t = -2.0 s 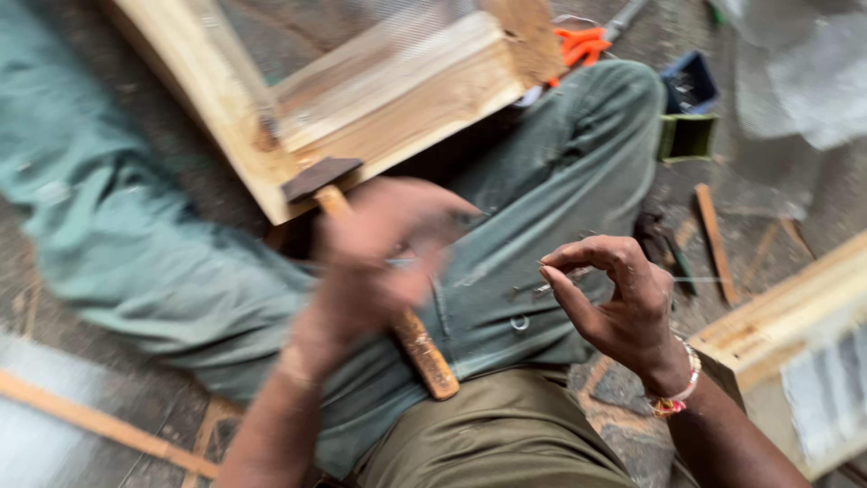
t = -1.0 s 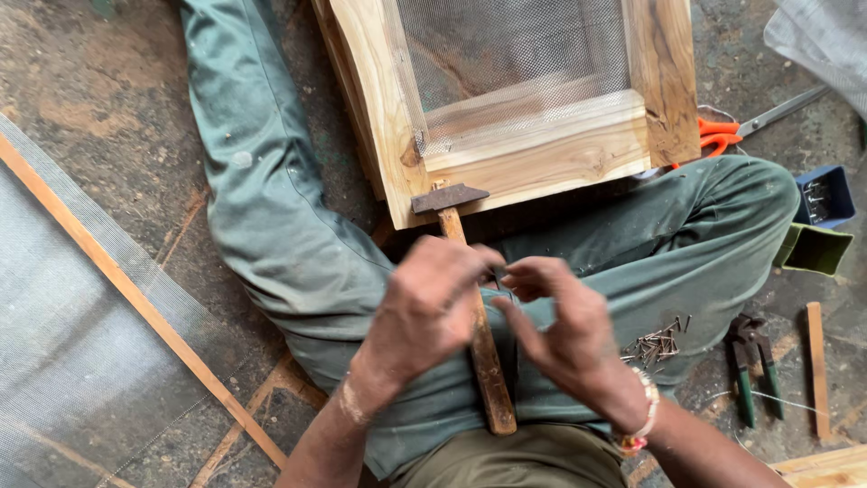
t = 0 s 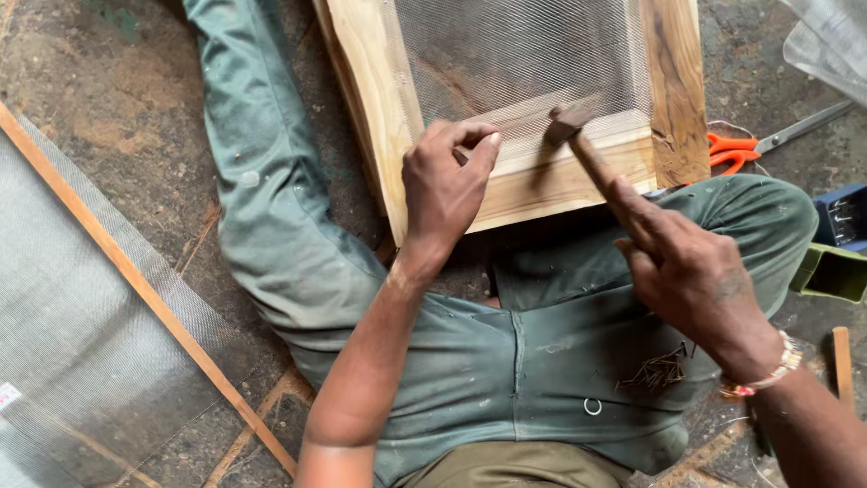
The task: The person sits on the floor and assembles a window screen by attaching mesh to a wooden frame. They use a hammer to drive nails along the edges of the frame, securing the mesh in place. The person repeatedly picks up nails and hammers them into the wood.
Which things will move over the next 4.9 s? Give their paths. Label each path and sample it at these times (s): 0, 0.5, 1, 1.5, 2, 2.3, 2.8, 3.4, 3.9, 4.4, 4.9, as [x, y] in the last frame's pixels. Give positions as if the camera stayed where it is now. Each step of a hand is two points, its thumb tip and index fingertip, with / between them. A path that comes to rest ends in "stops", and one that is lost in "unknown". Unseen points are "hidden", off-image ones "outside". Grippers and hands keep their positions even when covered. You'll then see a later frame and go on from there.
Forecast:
wooden-handled hammer: [610, 190] [635, 181] [634, 182] [633, 184] [630, 184] [632, 184] [639, 182] [636, 183] [637, 186] [641, 180] [631, 184]
left hand: [492, 136]/[490, 130] [498, 135]/[495, 133] [500, 132]/[495, 135] [497, 137]/[492, 140] [497, 135]/[492, 138] [496, 135]/[491, 140] [500, 134]/[496, 136] [495, 139]/[497, 142] [498, 139]/[496, 142] [500, 144]/[499, 145] [508, 144]/[501, 141]
right hand: [624, 248]/[617, 178] [644, 238]/[648, 175] [641, 240]/[645, 176] [640, 240]/[646, 177] [635, 241]/[643, 177] [635, 242]/[646, 175] [641, 249]/[653, 171] [641, 248]/[651, 175] [640, 249]/[652, 177] [641, 250]/[655, 172] [629, 245]/[644, 170]

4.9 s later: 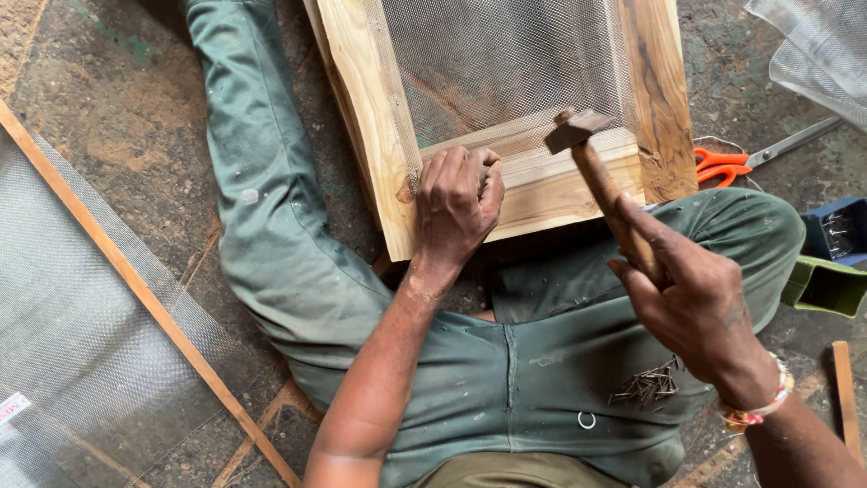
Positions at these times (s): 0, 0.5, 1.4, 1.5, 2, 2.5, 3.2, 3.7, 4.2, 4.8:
wooden-handled hammer: [614, 207] [522, 218] [497, 222] [486, 213] [487, 215] [487, 205] [526, 186] [516, 209] [518, 224] [447, 423]
small metal nail: hidden [497, 159] [508, 153] [507, 147] [518, 142] [529, 137] stops
left hand: [496, 167]/[489, 163] [490, 162]/[481, 152] [473, 169]/[480, 151] [473, 167]/[480, 153] [449, 150]/[459, 129] [452, 146]/[459, 128] [448, 142]/[452, 123] [450, 139]/[457, 122] [450, 137]/[457, 121] [416, 213]/[360, 171]
right hand: [614, 267]/[626, 194] [582, 269]/[564, 200] [590, 266]/[561, 199] [582, 248]/[560, 188] [584, 255]/[556, 189] [584, 235]/[560, 172] [625, 226]/[605, 170] [601, 242]/[577, 181] [601, 231]/[577, 193] [487, 393]/[480, 328]

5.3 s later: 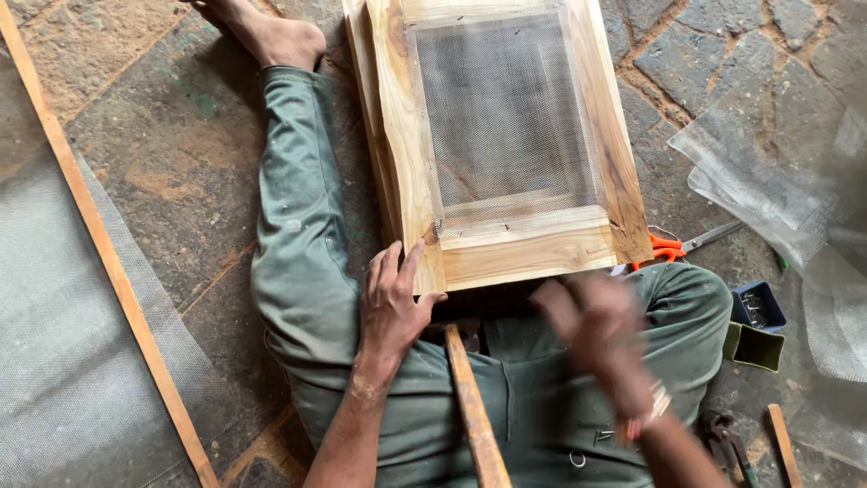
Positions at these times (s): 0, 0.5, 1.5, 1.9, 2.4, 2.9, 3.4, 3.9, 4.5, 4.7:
wooden frame with mesh: [501, 125] [509, 118] [497, 119] [496, 123] [495, 130] [502, 137] [491, 135] [457, 172] stops
left hand: [443, 297]/[416, 240] [423, 284]/[409, 226] [326, 180]/[316, 156] [332, 180]/[324, 161] [332, 185]/[326, 168] [341, 186]/[334, 168] [338, 192]/[324, 173] [322, 206]/[310, 197] [326, 206]/[326, 207] [326, 205]/[327, 202]
right hand: [543, 302]/[561, 282] [578, 256]/[634, 250] [618, 62]/[597, 68] [639, 66]/[608, 53] [650, 78]/[622, 57] [685, 267]/[681, 252] [706, 367]/[713, 350] [689, 391]/[692, 382] [663, 406]/[665, 393] [651, 411]/[658, 393]

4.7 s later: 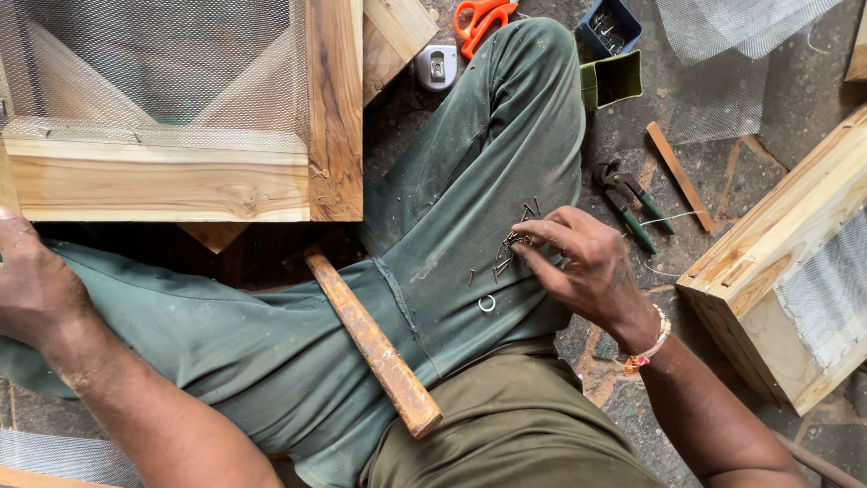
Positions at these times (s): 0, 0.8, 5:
left hand: [12, 232]/[22, 220] [14, 239]/[37, 229] [387, 182]/[385, 181]
right hand: [521, 250]/[521, 229] [530, 257]/[531, 245] unknown

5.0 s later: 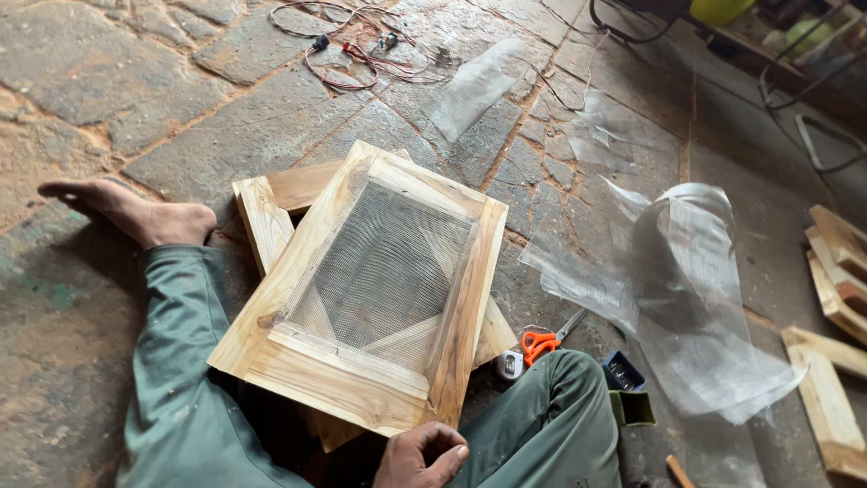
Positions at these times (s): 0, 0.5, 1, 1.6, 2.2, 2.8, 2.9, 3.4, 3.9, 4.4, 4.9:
wooden-handled hammer: hidden hidden hidden outside outside [446, 449] [444, 453] [441, 463] [445, 472] [453, 469] [453, 469]
left hand: [462, 448]/[458, 448] [456, 446]/[453, 448] [447, 439]/[447, 437] [379, 425]/[378, 418] [320, 372]/[318, 369] [363, 379]/[362, 376] [364, 380]/[362, 376] [364, 378]/[362, 374] [364, 382]/[364, 380] stops

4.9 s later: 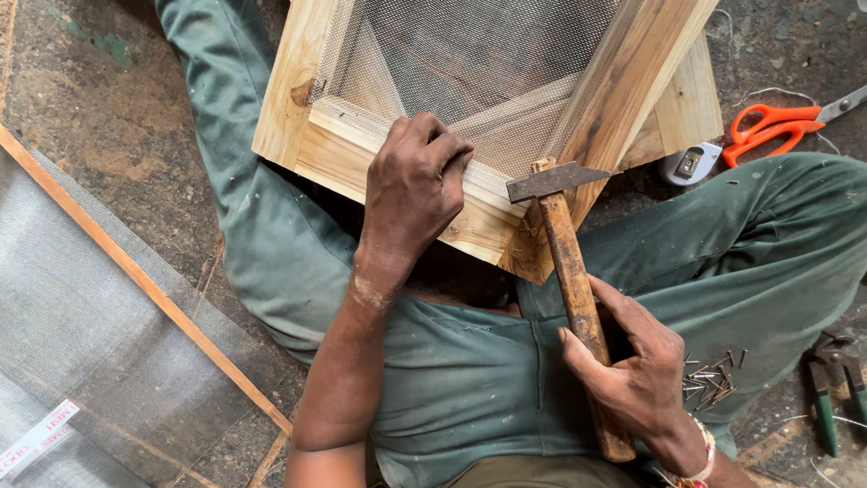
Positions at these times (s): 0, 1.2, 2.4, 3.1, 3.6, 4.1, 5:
wooden-handled hammer: [577, 289] [586, 288] [581, 263] [557, 237] [544, 209] [542, 210] [529, 192]
left hand: [470, 151]/[467, 148] [472, 153]/[469, 146] [469, 151]/[464, 142] [463, 145]/[456, 140] [461, 146]/[454, 141] [445, 143]/[442, 131] [430, 141]/[429, 134]
right hand: [566, 334]/[591, 274] [574, 328]/[600, 268] [572, 299]/[596, 236] [560, 286]/[574, 224] [558, 266]/[559, 206] [563, 266]/[547, 222] [551, 253]/[535, 221]

